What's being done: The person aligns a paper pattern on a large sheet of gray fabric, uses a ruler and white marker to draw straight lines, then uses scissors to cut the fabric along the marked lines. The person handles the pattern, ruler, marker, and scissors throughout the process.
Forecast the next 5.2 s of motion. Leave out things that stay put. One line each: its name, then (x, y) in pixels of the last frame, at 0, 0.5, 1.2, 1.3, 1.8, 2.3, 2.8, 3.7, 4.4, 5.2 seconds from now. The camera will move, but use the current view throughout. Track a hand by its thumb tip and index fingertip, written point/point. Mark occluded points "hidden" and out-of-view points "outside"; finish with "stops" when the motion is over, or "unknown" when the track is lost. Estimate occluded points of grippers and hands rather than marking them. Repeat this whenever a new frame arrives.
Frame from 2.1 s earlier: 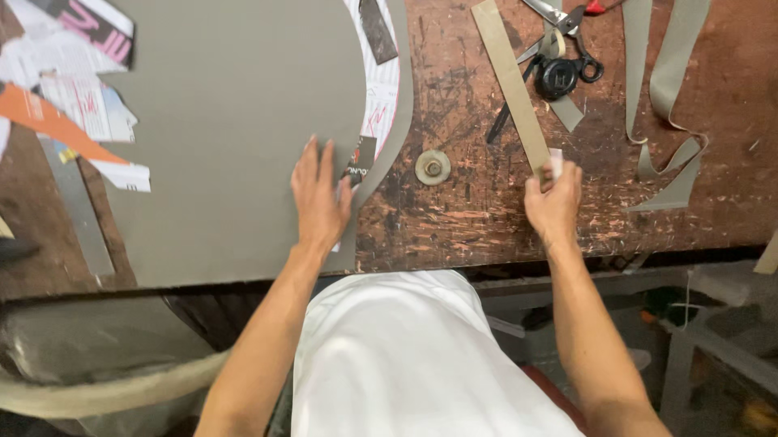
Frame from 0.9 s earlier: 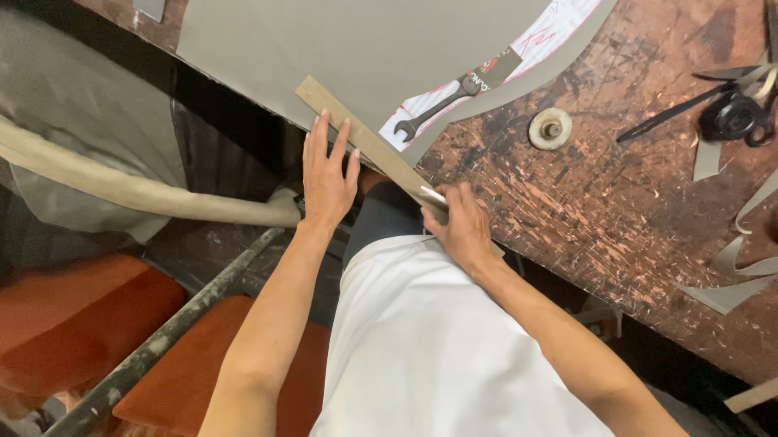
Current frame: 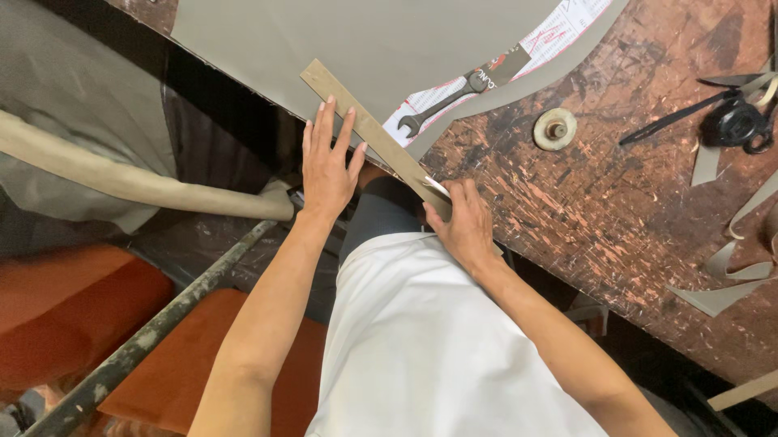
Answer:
short tan ruler: (402, 160) (403, 162) (404, 162) (404, 163) (404, 163) (404, 161) (403, 162) (401, 159) (405, 169) (667, 152)
white marker: (438, 187) (439, 186) (440, 186) (440, 186) (442, 184) (427, 172) (396, 201) (376, 185) (458, 207) (674, 234)
left hand: (365, 143)/(353, 106) (368, 145)/(354, 106) (370, 144)/(355, 105) (372, 143)/(355, 105) (376, 141)/(353, 106) (385, 137)/(359, 89) (385, 142)/(354, 94) (383, 138)/(357, 87) (391, 131)/(360, 90) (311, 138)/(297, 123)
right hand: (427, 207)/(443, 186) (428, 207)/(444, 185) (429, 207)/(446, 184) (429, 206)/(447, 183) (430, 206)/(447, 182) (436, 200)/(419, 187) (382, 205)/(380, 189) (365, 182)/(356, 162) (438, 224)/(445, 189) (649, 224)/(676, 214)

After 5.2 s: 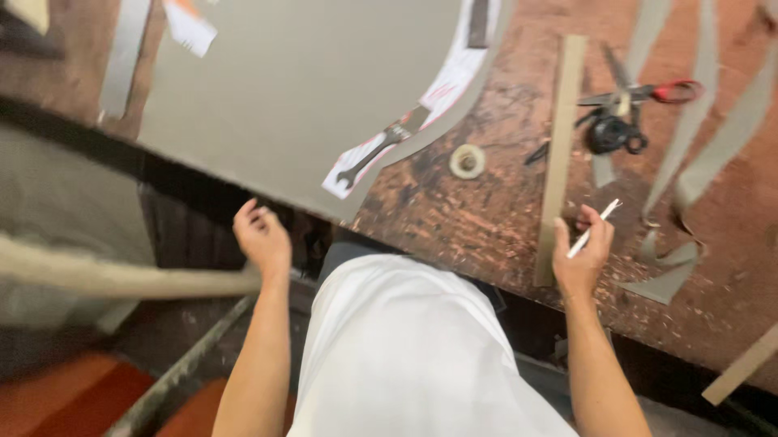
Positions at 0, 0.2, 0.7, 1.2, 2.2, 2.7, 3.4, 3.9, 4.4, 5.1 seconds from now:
short tan ruler: (560, 160) (423, 136) stops
long tan ruler: (743, 367) (743, 367) (711, 372) (680, 377) (362, 110) (322, 72) (330, 69) (333, 62) stops
white marker: (593, 228) (734, 286) hidden hidden (302, 257) (271, 239) (278, 233) stops
left hand: (260, 199)/(247, 189) (250, 195)/(240, 185) (258, 190)/(250, 180) (295, 137)/(295, 124) (320, 18)/outside (369, 31)/outside (369, 32)/outside (368, 34)/outside (371, 62)/outside (370, 60)/outside
right hand: (571, 224)/(589, 211) (731, 272)/(719, 273) (712, 342)/(706, 345) (695, 358)/(688, 361) (295, 235)/(301, 237) (262, 215)/(273, 218) (276, 210)/(274, 214) stops

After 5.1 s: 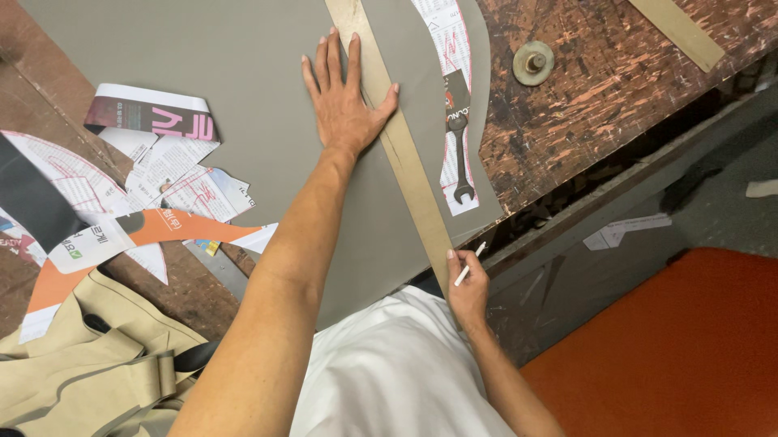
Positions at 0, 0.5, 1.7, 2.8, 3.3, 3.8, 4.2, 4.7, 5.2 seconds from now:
long tan ruler: (385, 112) (385, 117) (384, 114) (389, 115) (389, 114) (392, 117) (391, 116) (372, 93) (349, 34)
white marker: (470, 263) (467, 264) (470, 262) (469, 263) (510, 276) (468, 249) (458, 216) (489, 197) outside
left hand: (402, 81)/(356, 16) (399, 83)/(354, 21) (397, 82)/(353, 19) (400, 81)/(355, 20) (395, 79)/(353, 23) (378, 71)/(352, 20) (379, 72)/(351, 21) (378, 79)/(350, 30) (379, 82)/(352, 38)
right hand: (449, 253)/(449, 259) (448, 254)/(448, 259) (449, 252)/(449, 260) (450, 253)/(449, 262) (514, 271)/(505, 250) (462, 248)/(459, 228) (454, 218)/(449, 199) (471, 196)/(465, 191) outside

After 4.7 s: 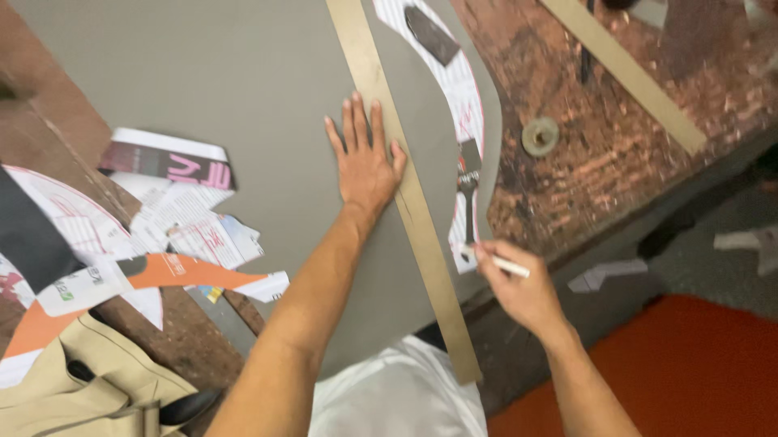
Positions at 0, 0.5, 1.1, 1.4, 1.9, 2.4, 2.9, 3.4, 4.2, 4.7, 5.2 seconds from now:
long tan ruler: (393, 158) (379, 111) (390, 132) (385, 131) (384, 140) (480, 81) outside outside outside stops
white marker: (498, 261) (395, 39) (383, 5) (515, 219) (471, 322) (607, 308) outside outside outside stops
left hand: (396, 141)/(373, 97) (396, 144)/(374, 102) (397, 145)/(375, 102) (394, 144)/(373, 104) (386, 140)/(363, 100) (380, 134)/(357, 99) (374, 132)/(357, 94) (370, 217)/(344, 201) (374, 228)/(345, 210) (377, 231)/(350, 213) (388, 234)/(360, 216)
right hand: (481, 259)/(474, 252) (392, 42)/(385, 20) outside (502, 212)/(495, 188) (450, 301)/(444, 304) (563, 314)/(566, 310) (752, 161)/(753, 163) outside (692, 27)/outside (693, 27)/outside (699, 31)/outside

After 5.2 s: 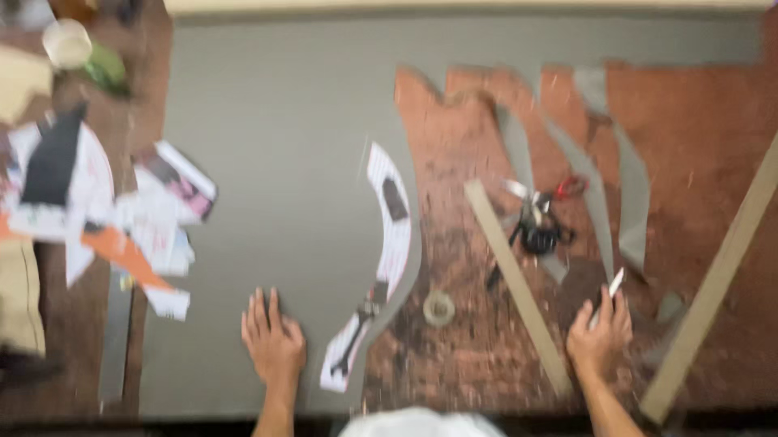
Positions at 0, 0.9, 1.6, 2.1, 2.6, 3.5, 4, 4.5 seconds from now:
scissors with red and black handles: (543, 198) (543, 198) (572, 213) (609, 268) (480, 393) outside stops
left hand: (285, 322)/(272, 294) (283, 319)/(273, 292) (257, 359)/(245, 336) (306, 411)/(298, 395) (346, 373)/(355, 346) (321, 391)/(353, 357) stops
right hand: (587, 305)/(606, 287) (547, 284)/(556, 262) (565, 222)/(574, 214) (591, 257)/(592, 249) outside/(466, 409) outside outside outside

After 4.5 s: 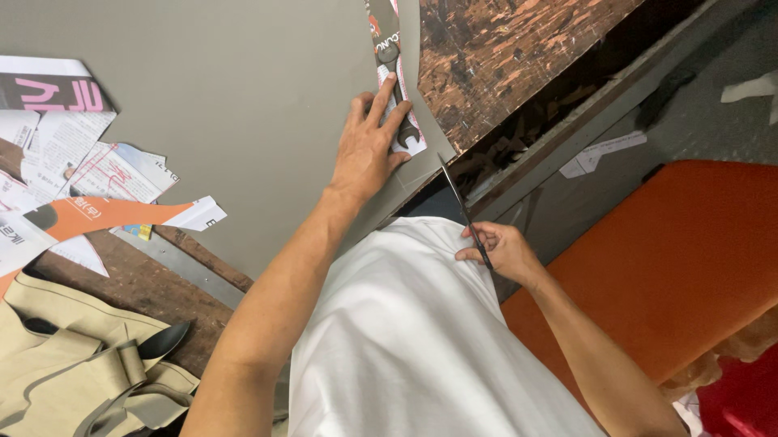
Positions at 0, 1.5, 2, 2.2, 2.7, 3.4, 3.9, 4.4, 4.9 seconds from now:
scissors with red and black handles: (466, 212) (457, 199) (455, 191) (450, 180) (445, 173) (438, 161) (432, 154) (428, 149) (424, 138)
right hand: (458, 259)/(464, 241) (446, 244)/(455, 230) (442, 236)/(453, 223) (439, 227)/(451, 215) (434, 219)/(446, 208) (424, 208)/(437, 199) (416, 201)/(428, 193) (410, 194)/(421, 188) (403, 182)/(414, 178)

